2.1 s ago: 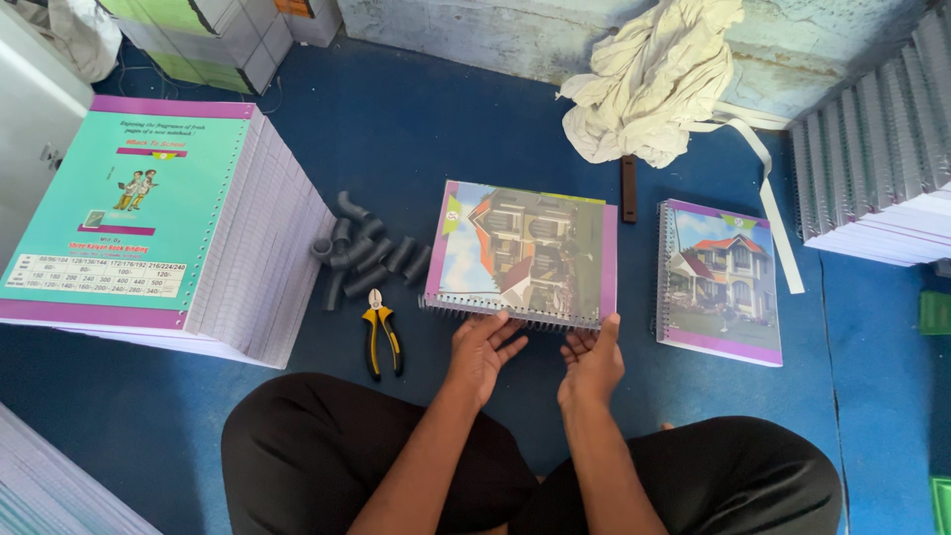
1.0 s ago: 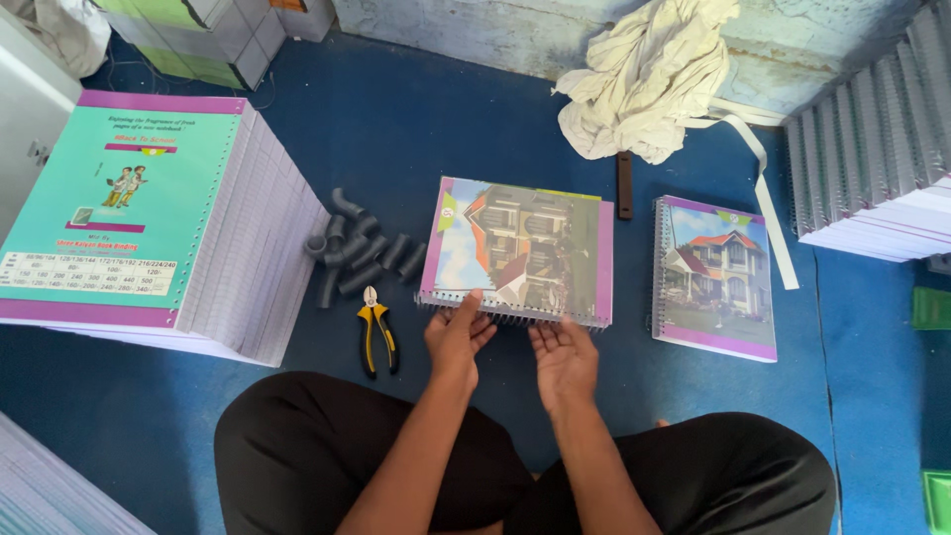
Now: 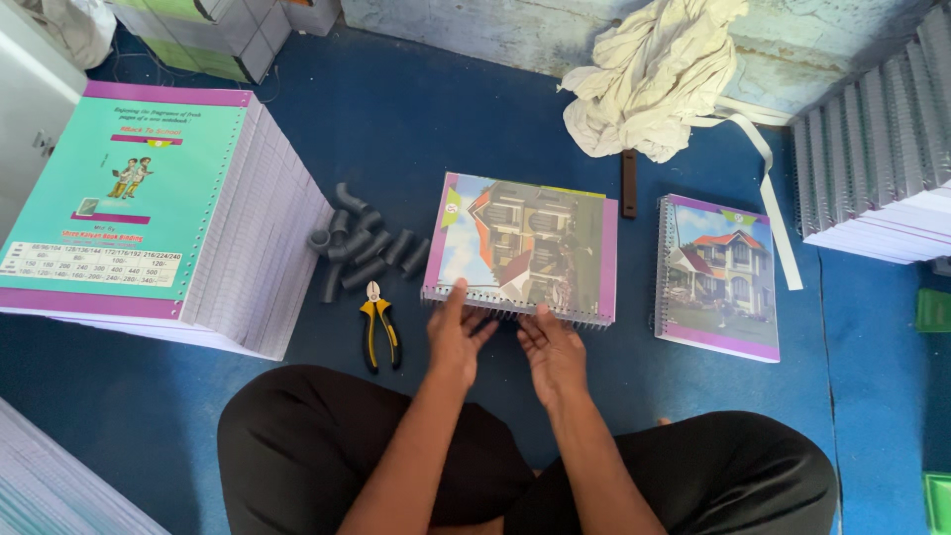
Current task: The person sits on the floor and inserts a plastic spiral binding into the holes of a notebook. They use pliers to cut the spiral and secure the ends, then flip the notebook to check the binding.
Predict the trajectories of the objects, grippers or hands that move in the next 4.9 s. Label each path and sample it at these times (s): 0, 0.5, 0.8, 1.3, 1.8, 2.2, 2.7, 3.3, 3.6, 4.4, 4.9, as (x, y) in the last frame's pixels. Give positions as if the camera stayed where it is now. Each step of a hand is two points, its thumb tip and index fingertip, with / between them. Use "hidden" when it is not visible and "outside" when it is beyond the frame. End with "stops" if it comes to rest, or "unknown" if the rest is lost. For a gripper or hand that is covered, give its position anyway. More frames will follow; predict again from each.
spiral notebook with house picture cover: (520, 250) (519, 251) (522, 251) (521, 250) (523, 248) (530, 243) (535, 224) (543, 262) (533, 280) (531, 300) (527, 303)
left hand: (460, 288)/(467, 289) (491, 291)/(486, 305) (499, 300)/(502, 296) (506, 295)/(505, 314) (456, 287)/(457, 291) (420, 267)/(432, 249) (449, 247)/(440, 212) (446, 230)/(437, 207) (445, 258)/(436, 237) (462, 296)/(448, 256) (469, 293)/(453, 264)
right hand: (543, 308)/(541, 309) (567, 313)/(567, 310) (570, 306)/(566, 317) (582, 312)/(575, 314) (606, 305)/(612, 311) (648, 296)/(629, 281) (625, 275)/(633, 245) (658, 256)/(663, 234) (634, 280)/(640, 264) (615, 317)/(620, 280) (588, 306)/(609, 292)

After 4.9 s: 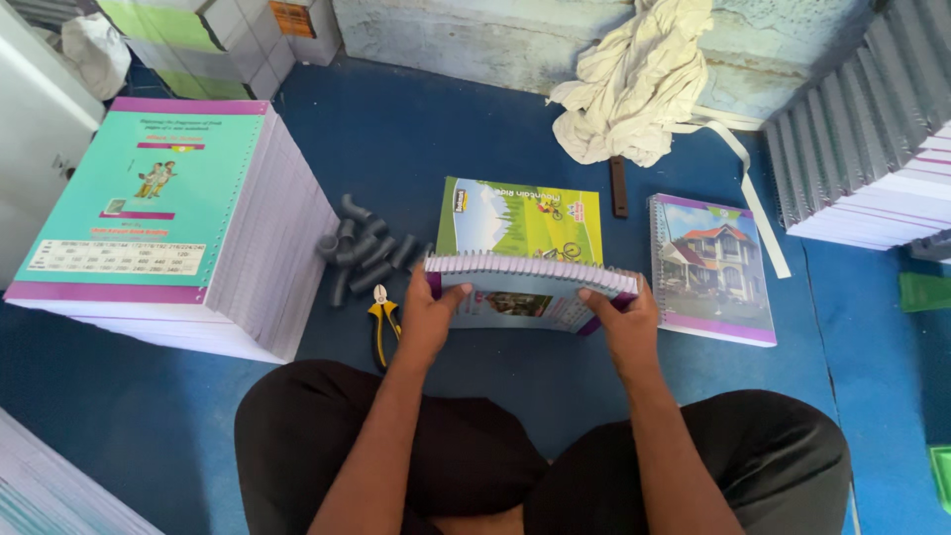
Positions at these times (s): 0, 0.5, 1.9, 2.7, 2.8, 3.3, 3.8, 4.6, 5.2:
left hand: (469, 286)/(452, 259) (468, 285)/(445, 250) (528, 276)/(526, 247) (460, 259)/(470, 224) (455, 264)/(463, 236) (479, 277)/(489, 236) (517, 277)/(516, 245) (553, 275)/(548, 257) (570, 286)/(564, 266)

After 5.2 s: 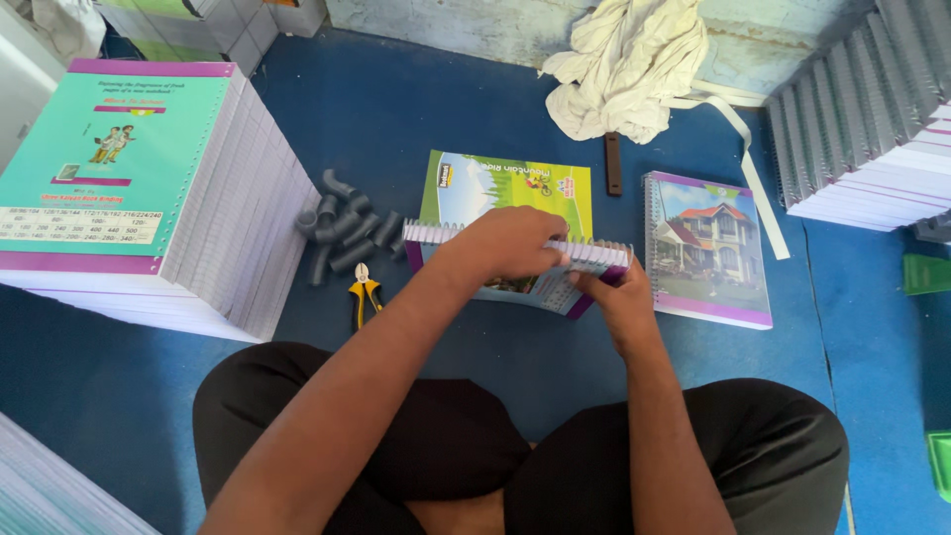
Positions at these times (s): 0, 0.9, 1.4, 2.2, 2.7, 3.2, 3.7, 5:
left hand: (561, 262)/(557, 242) (601, 265)/(592, 243) (620, 266)/(611, 244) (624, 263)/(624, 243) (623, 261)/(623, 239) (622, 249)/(619, 232) (625, 243)/(618, 236) (619, 261)/(618, 244)
right hand: (573, 278)/(590, 256) (582, 282)/(591, 259) (656, 249)/(638, 257) (644, 254)/(636, 256) (639, 255)/(635, 267) (639, 247)/(629, 256) (642, 242)/(637, 245) (637, 244)/(640, 250)

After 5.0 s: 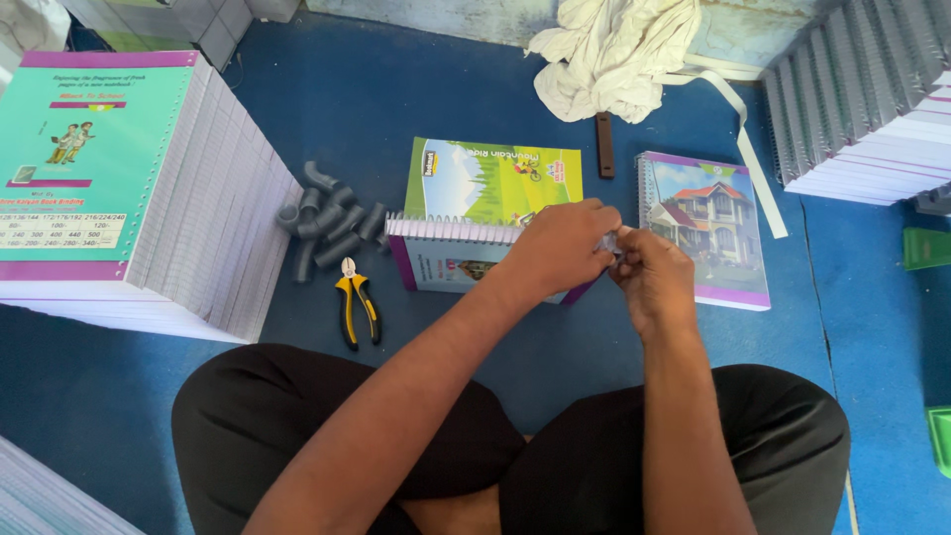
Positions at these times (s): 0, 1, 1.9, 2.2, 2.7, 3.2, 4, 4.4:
yellow and black cutting pliers: (355, 297) (355, 297) (357, 302) (346, 291) (298, 222) (363, 243) (407, 274) (388, 273)
left hand: (608, 254)/(607, 236) (356, 213)/(364, 183) (370, 290)/(313, 246) (372, 281)/(307, 241) (333, 208)/(327, 191) (408, 245)/(404, 191) (379, 233)/(369, 219) (377, 231)/(369, 224)
right hand: (627, 236)/(629, 241) (588, 258)/(621, 201) (594, 241)/(635, 204) (595, 242)/(637, 209) (619, 235)/(641, 228) (426, 286)/(442, 264) (425, 296)/(423, 293) (408, 289)/(417, 301)

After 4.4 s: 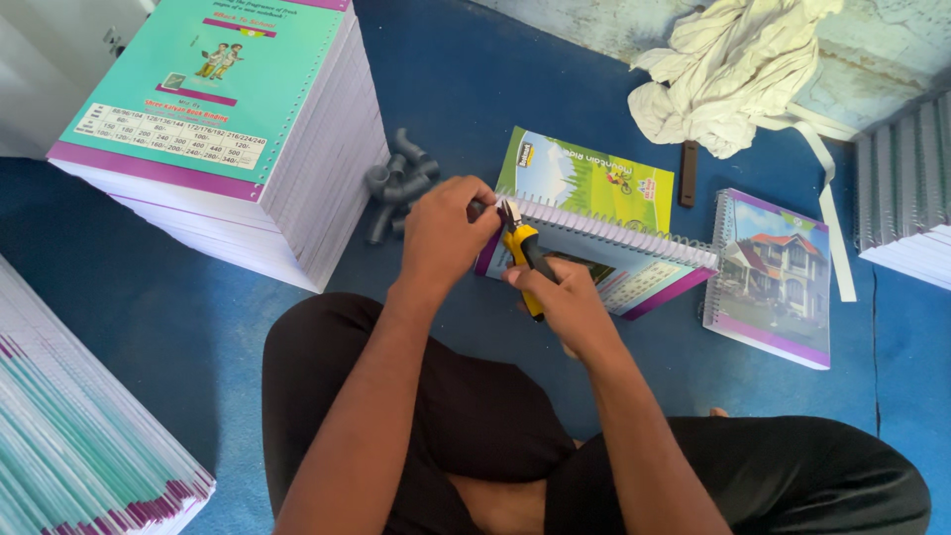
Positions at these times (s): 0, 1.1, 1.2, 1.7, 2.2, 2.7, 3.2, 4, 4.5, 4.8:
yellow and black cutting pliers: (525, 253) (514, 247) (517, 246) (515, 248) (513, 247) (479, 277) (468, 290) (491, 295) stops
left hand: (495, 211)/(488, 203) (492, 210)/(485, 207) (491, 211)/(485, 207) (489, 213)/(483, 214) (475, 205)/(469, 201) (437, 196)/(435, 180) (488, 223)/(483, 176) (516, 236)/(511, 204) (529, 236)/(528, 199) (523, 232)/(523, 205)
right hand: (512, 274)/(514, 287) (501, 272)/(516, 294) (505, 272)/(521, 293) (495, 261)/(517, 288) (497, 258)/(521, 272) (481, 307)/(487, 288) (470, 313)/(473, 287) (603, 257)/(617, 212) (623, 263)/(631, 228) (640, 264)/(646, 230)

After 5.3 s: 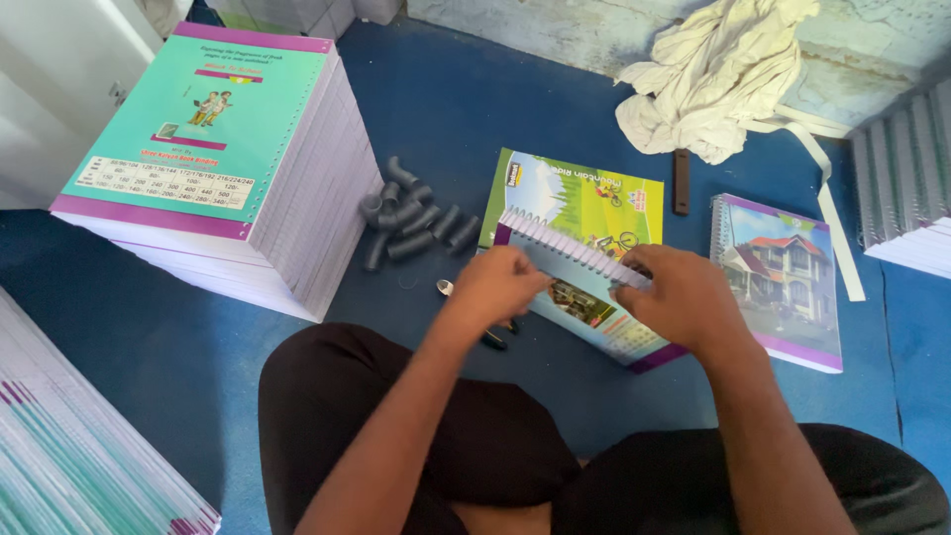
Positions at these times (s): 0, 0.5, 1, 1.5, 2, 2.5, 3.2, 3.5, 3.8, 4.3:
spiral notebook with house picture cover: (597, 293) (593, 283) (605, 213) (601, 255) (606, 279) (613, 295) stops
left hand: (551, 277)/(529, 275) (674, 235)/(559, 203) (644, 191)/(631, 104) (624, 242)/(679, 212) (645, 306)/(678, 249) (640, 286)/(688, 257) (641, 286)/(668, 252) (575, 277)/(590, 215) (507, 255)/(494, 242) (462, 317)/(482, 294)
right hand: (617, 291)/(627, 263) (620, 292)/(652, 285) (595, 269)/(626, 246) (678, 269)/(713, 227) (679, 293)/(688, 270) (677, 307)/(691, 288) (677, 313)/(696, 283) stops

